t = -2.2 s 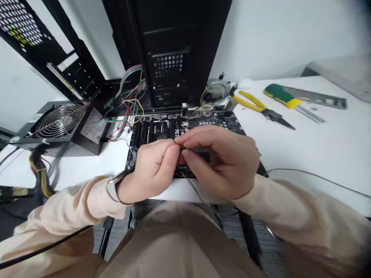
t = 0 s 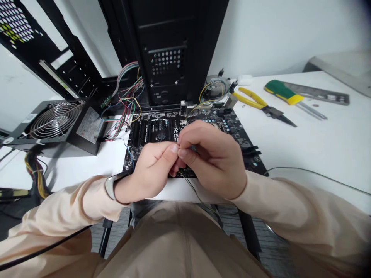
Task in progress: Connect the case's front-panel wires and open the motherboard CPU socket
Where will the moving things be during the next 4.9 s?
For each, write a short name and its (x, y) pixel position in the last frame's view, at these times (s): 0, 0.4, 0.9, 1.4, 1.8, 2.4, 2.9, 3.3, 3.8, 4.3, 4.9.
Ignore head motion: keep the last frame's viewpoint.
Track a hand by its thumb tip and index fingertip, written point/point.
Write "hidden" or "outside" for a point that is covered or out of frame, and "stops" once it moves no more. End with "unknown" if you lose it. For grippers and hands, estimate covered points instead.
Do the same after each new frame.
left hand: (186, 144)/(177, 170) (186, 143)/(178, 170) (180, 141)/(175, 168) (175, 133)/(176, 153) (174, 143)/(177, 143) (173, 141)/(173, 147) (169, 158)/(179, 162) (171, 161)/(179, 167) (170, 164)/(182, 181) (168, 172)/(179, 182) (170, 174)/(181, 193)
right hand: (179, 148)/(182, 161) (181, 148)/(181, 161) (179, 150)/(180, 159) (181, 150)/(184, 148) (182, 153)/(181, 147) (180, 153)/(175, 152) (184, 158)/(179, 164) (182, 164)/(177, 170) (182, 172)/(179, 172) (179, 177)/(174, 179) (180, 181)/(172, 184)

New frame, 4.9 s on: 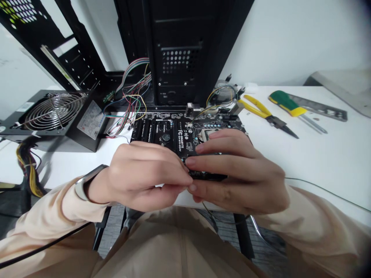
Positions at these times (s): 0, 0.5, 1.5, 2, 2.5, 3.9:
left hand: (182, 180)/(196, 202) (181, 175)/(190, 195) (180, 178)/(192, 196) (178, 179)/(189, 193) (185, 178)/(188, 189) unknown
right hand: (191, 188)/(181, 190) (191, 183)/(187, 185) (193, 185)/(181, 184) (193, 186)/(181, 189) (194, 181)/(182, 181) (164, 203)/(168, 162)

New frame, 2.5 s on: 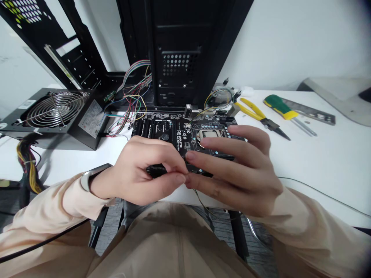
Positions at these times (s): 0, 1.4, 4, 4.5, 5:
right hand: (191, 177)/(180, 177) (163, 194)/(168, 155) unknown

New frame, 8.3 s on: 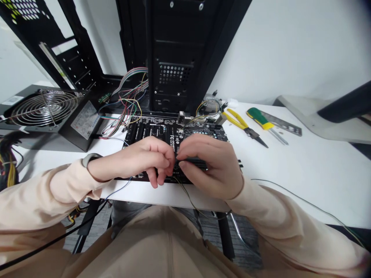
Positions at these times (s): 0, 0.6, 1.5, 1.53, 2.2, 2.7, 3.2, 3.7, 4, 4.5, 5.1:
left hand: (169, 170)/(170, 173) (178, 178)/(176, 181) (176, 184)/(176, 188) (176, 184)/(176, 189) (167, 153)/(167, 151) (167, 152)/(166, 148) (167, 152)/(167, 148) (164, 143)/(162, 141) (145, 117)/(145, 116) (176, 165)/(177, 163) (176, 176)/(178, 170)
right hand: (186, 159)/(179, 165) (179, 167)/(175, 174) (181, 167)/(182, 179) (182, 166)/(183, 178) (180, 159)/(177, 167) (192, 169)/(186, 177) (193, 168)/(186, 171) (187, 159)/(186, 166) (193, 149)/(197, 154) (167, 166)/(184, 161) (163, 173)/(182, 167)

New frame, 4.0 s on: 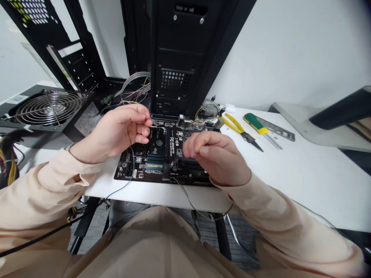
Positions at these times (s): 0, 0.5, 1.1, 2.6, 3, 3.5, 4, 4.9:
left hand: (148, 119)/(147, 118) (176, 165)/(177, 163) (176, 176)/(178, 170) (179, 185)/(176, 181) (209, 196)/(203, 186) (249, 209)/(208, 184) (248, 202)/(203, 189) (257, 193)/(205, 185)
right hand: (193, 151)/(196, 155) (168, 166)/(183, 162) (164, 172)/(182, 167) (174, 183)/(188, 175) (212, 190)/(200, 170) (238, 200)/(206, 173) (230, 200)/(205, 177) (231, 193)/(205, 174)

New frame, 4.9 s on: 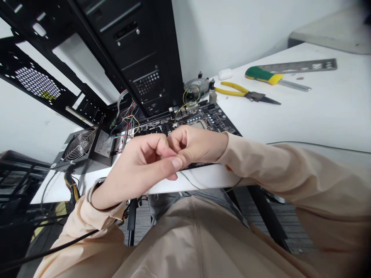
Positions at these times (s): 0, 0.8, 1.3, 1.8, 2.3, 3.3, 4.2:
left hand: (197, 158)/(168, 165) (151, 120)/(146, 128) (151, 140)/(156, 138) (152, 142)/(157, 142) (152, 142)/(156, 144) (153, 142)/(155, 145) (155, 142)/(153, 144)
right hand: (175, 164)/(182, 156) (140, 130)/(154, 122) (163, 137)/(159, 141) (164, 146)/(158, 144) (160, 150)/(162, 147) (161, 151)/(164, 146) (159, 153)/(161, 145)

